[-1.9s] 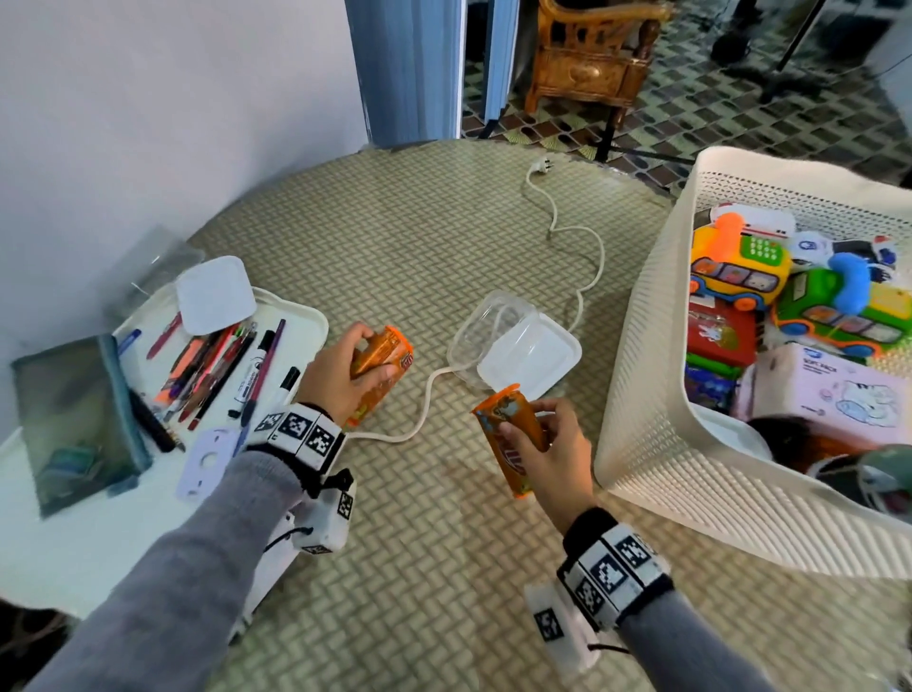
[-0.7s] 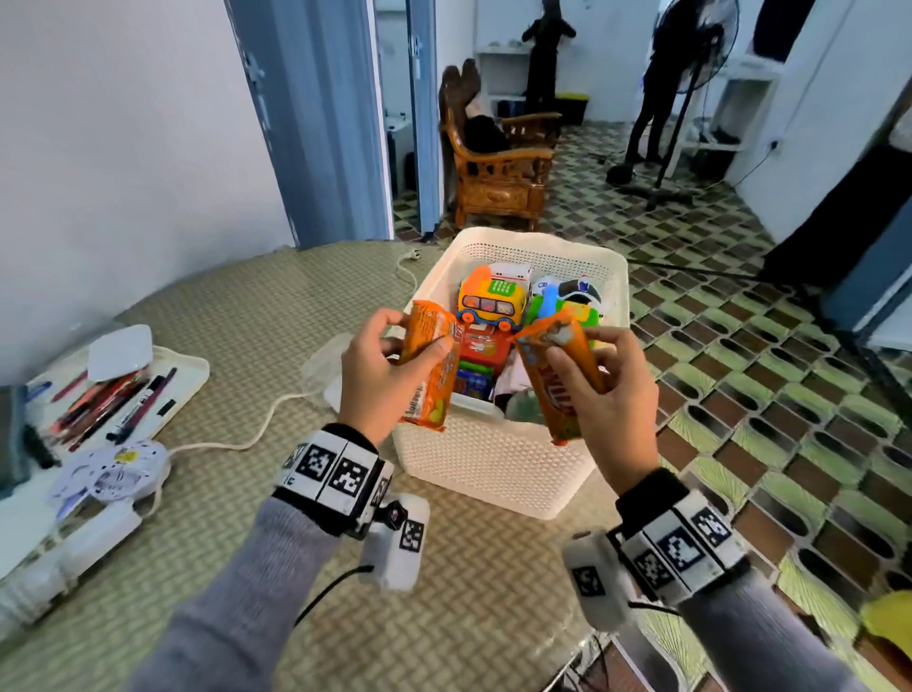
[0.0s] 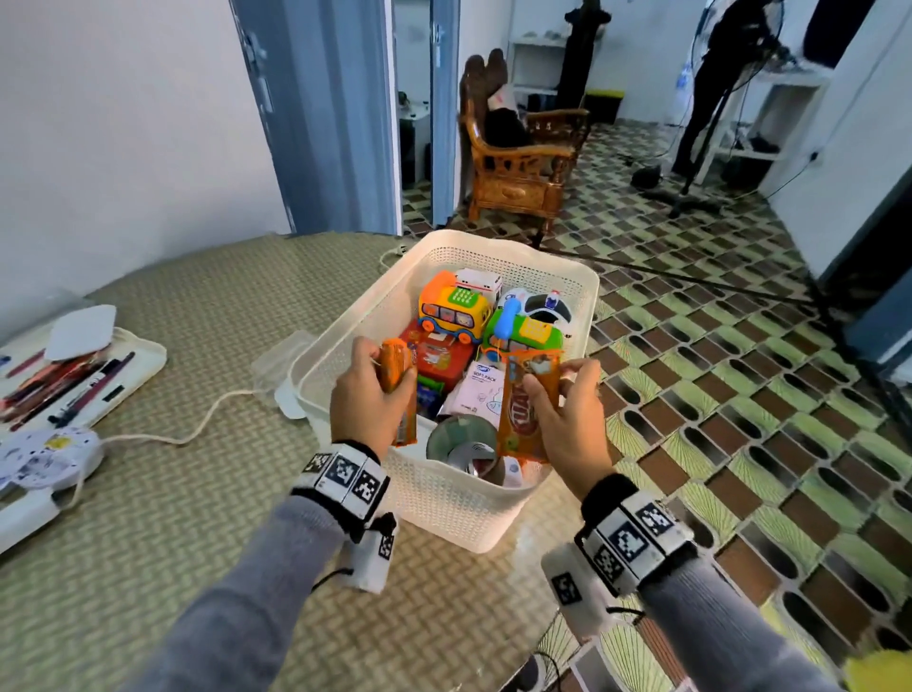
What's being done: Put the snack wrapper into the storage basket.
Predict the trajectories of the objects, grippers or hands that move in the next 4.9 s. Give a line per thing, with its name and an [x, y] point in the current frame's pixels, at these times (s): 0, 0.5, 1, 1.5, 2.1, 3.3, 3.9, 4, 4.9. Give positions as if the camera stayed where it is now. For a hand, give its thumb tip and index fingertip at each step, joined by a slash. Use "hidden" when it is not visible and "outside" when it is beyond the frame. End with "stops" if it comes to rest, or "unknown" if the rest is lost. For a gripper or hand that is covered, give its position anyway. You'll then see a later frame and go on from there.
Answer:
orange snack packet: [399, 390] [401, 387] [399, 389] [395, 388] [393, 347] [424, 386] [415, 394] stops
orange snack packet: [527, 405] [503, 391] [463, 305] [427, 333] [427, 334] [434, 321] [432, 342] [428, 348] [412, 376]
left hand: [415, 371]/[383, 363] [418, 371]/[389, 365] [407, 375]/[378, 369] [401, 378]/[370, 371] [399, 333]/[361, 317] [411, 375]/[390, 362] [395, 413]/[379, 383] [393, 417]/[381, 383] [399, 409]/[373, 385]
right hand: [529, 377]/[556, 372] [493, 360]/[515, 346] [442, 287]/[451, 268] [408, 322]/[408, 303] [404, 324]/[401, 308] [413, 303]/[407, 290] [413, 322]/[407, 312] [408, 330]/[402, 321] [392, 365]/[380, 348]

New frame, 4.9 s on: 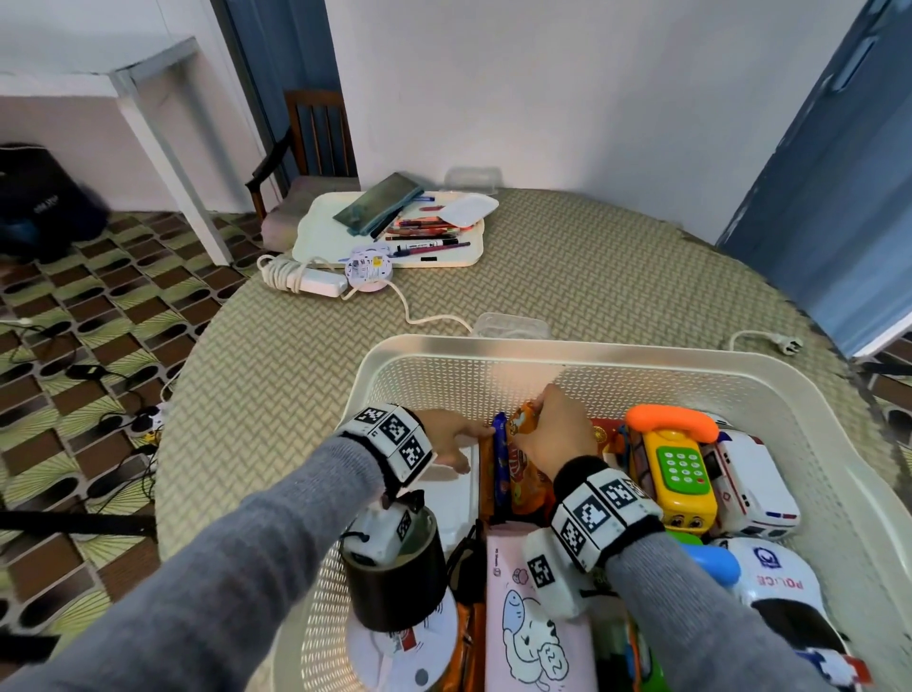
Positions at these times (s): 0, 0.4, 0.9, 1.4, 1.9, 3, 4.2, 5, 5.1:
black tape roll: [393, 572] [393, 572] [393, 572] [393, 572] [393, 572] [393, 572] [448, 496] [493, 455] [486, 460]
left hand: [467, 467]/[493, 425] [467, 419]/[475, 387] [367, 461]/[367, 356] [358, 445]/[357, 370] stops
right hand: [519, 430]/[536, 404] [519, 463]/[526, 410] [517, 477]/[521, 420] [513, 496]/[514, 427] [503, 502]/[497, 419] [480, 522]/[449, 420] [474, 501]/[445, 463] [508, 475]/[483, 448] [504, 482]/[477, 455]

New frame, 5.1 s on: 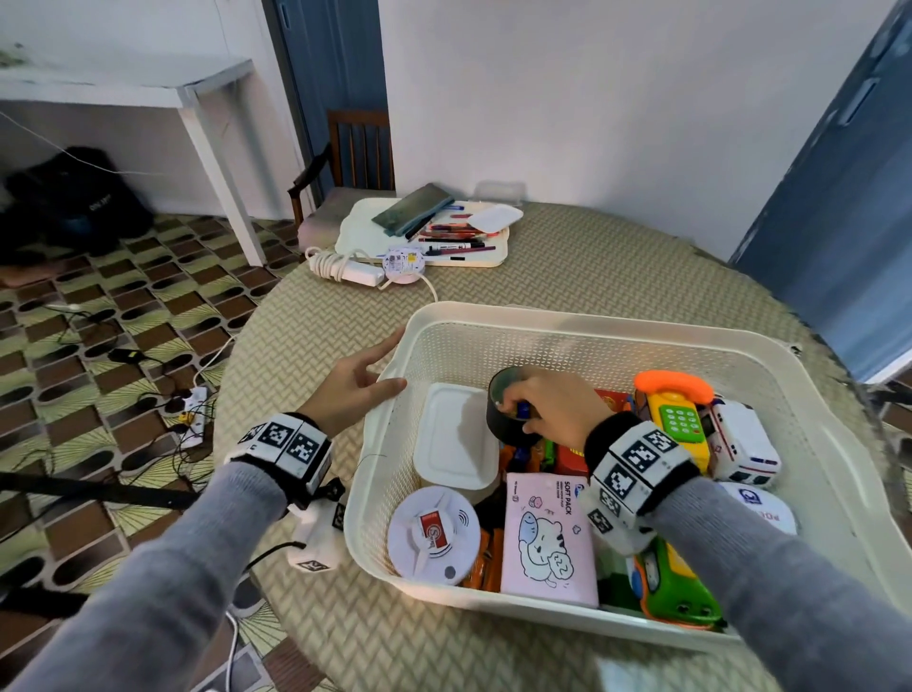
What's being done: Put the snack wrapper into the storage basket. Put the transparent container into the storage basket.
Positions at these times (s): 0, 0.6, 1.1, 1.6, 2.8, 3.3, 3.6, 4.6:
left hand: [410, 384]/[406, 330] [409, 379]/[405, 327] [351, 343]/[359, 312] [207, 350]/[222, 328] [268, 295]/[285, 288] [315, 282]/[332, 278] [345, 277]/[361, 276] [498, 301]/[519, 297]
right hand: [526, 428]/[503, 406] [519, 431]/[522, 369] [449, 319]/[462, 295] [261, 333]/[277, 331] [302, 346]/[305, 344] [332, 322]/[338, 319] [345, 325]/[351, 321] [488, 336]/[512, 348]

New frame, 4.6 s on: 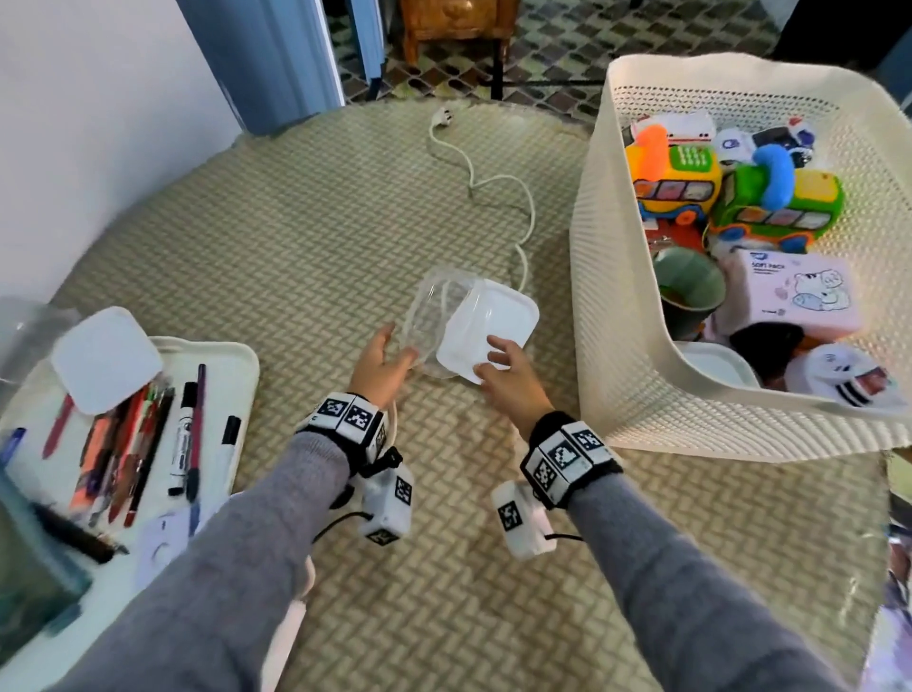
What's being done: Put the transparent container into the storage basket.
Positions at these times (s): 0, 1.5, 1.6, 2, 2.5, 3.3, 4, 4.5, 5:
transparent plastic container: [435, 317] [480, 520] [478, 534] [500, 548] [500, 569] [500, 569] [500, 569] [500, 569] [434, 601]
white container lid: [487, 330] [484, 363] [484, 363] [484, 363] [484, 363] [488, 332] [488, 406] [506, 544] [418, 624]
left hand: [415, 344]/[393, 319] [427, 513]/[412, 467] [413, 519]/[416, 491] [421, 568]/[423, 539] [427, 523]/[421, 493] [466, 379]/[461, 368] [453, 440]/[431, 413] [447, 546]/[433, 501] [360, 634]/[356, 548]
right hand: [475, 364]/[484, 339] [514, 558]/[530, 516] [531, 545]/[540, 538] [572, 556]/[573, 527] [561, 526]/[562, 497] [510, 350]/[535, 326] [525, 406]/[544, 394] [567, 541]/[577, 529] [486, 626]/[486, 527]

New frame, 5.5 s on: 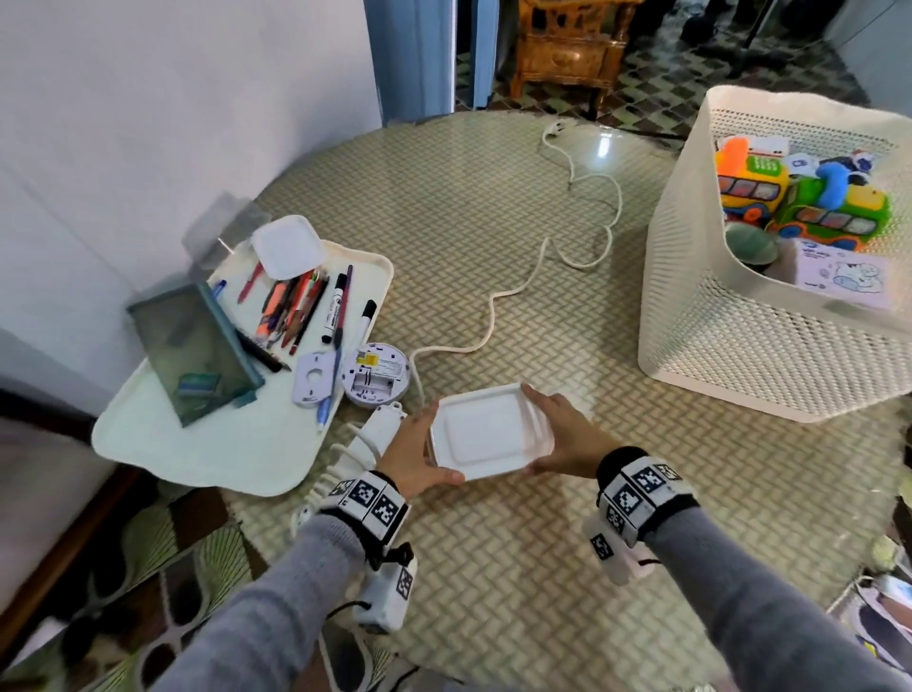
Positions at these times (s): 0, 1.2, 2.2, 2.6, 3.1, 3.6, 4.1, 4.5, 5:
transparent plastic container: [231, 233] [231, 233] [224, 228] [233, 234] [236, 231] [268, 230] [372, 278] [461, 345] [501, 385]
left hand: [462, 475]/[435, 398] [445, 431]/[429, 390] [195, 258]/[183, 251] [208, 243]/[198, 251] [219, 243]/[202, 253] [235, 234]/[219, 230] [334, 272]/[316, 257] [425, 340]/[405, 334] [445, 360]/[447, 364]
right hand: [524, 473]/[529, 385] [515, 421]/[530, 373] [265, 258]/[260, 253] [244, 228]/[256, 207] [232, 216]/[260, 196] [270, 209]/[301, 200] [391, 265]/[427, 249] [496, 345]/[526, 319] [542, 386]/[567, 357]

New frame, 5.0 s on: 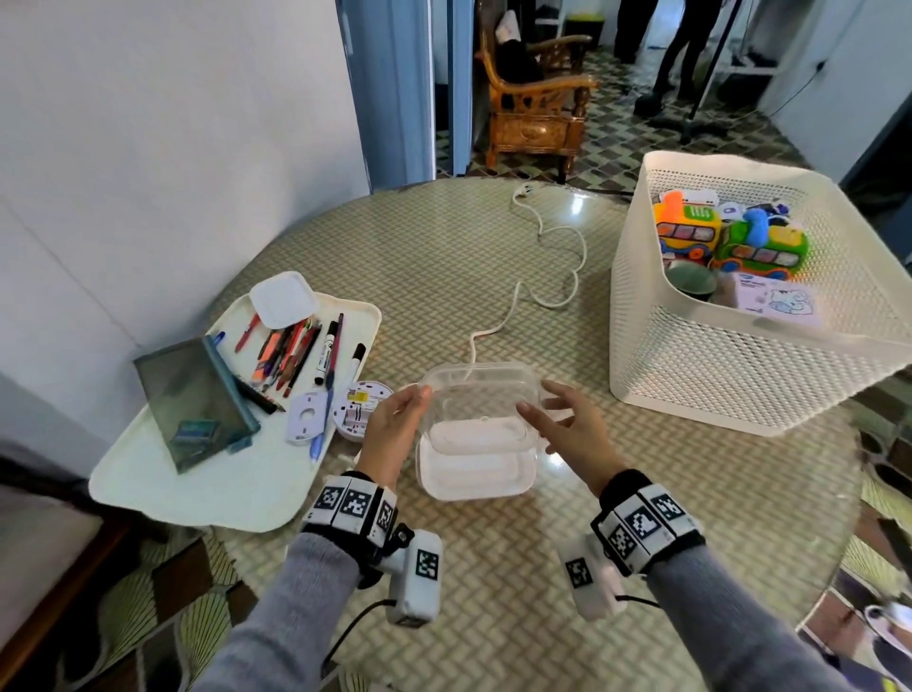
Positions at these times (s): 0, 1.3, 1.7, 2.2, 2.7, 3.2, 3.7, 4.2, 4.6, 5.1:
transparent plastic container: [480, 408] [477, 443] stops
white container lid: [284, 300] [284, 300] [284, 300] [284, 300] [285, 300] [286, 306] [347, 342] [442, 382] [481, 428] [475, 439]
left hand: [428, 387]/[430, 392] [420, 448]/[415, 428] [370, 406]/[369, 393] [267, 350]/[269, 342] [258, 327]/[253, 324] [264, 324]/[251, 316] [300, 336]/[303, 321] [392, 380]/[391, 362] [436, 413]/[432, 395] [424, 399]/[419, 406]
right hand: [517, 406]/[540, 381] [532, 450]/[536, 422] [478, 388]/[476, 367] [343, 342]/[340, 337] [314, 310]/[329, 299] [308, 319]/[315, 317] [377, 315]/[388, 302] [488, 369]/[484, 349] [532, 412]/[531, 399] [524, 400]/[526, 409]

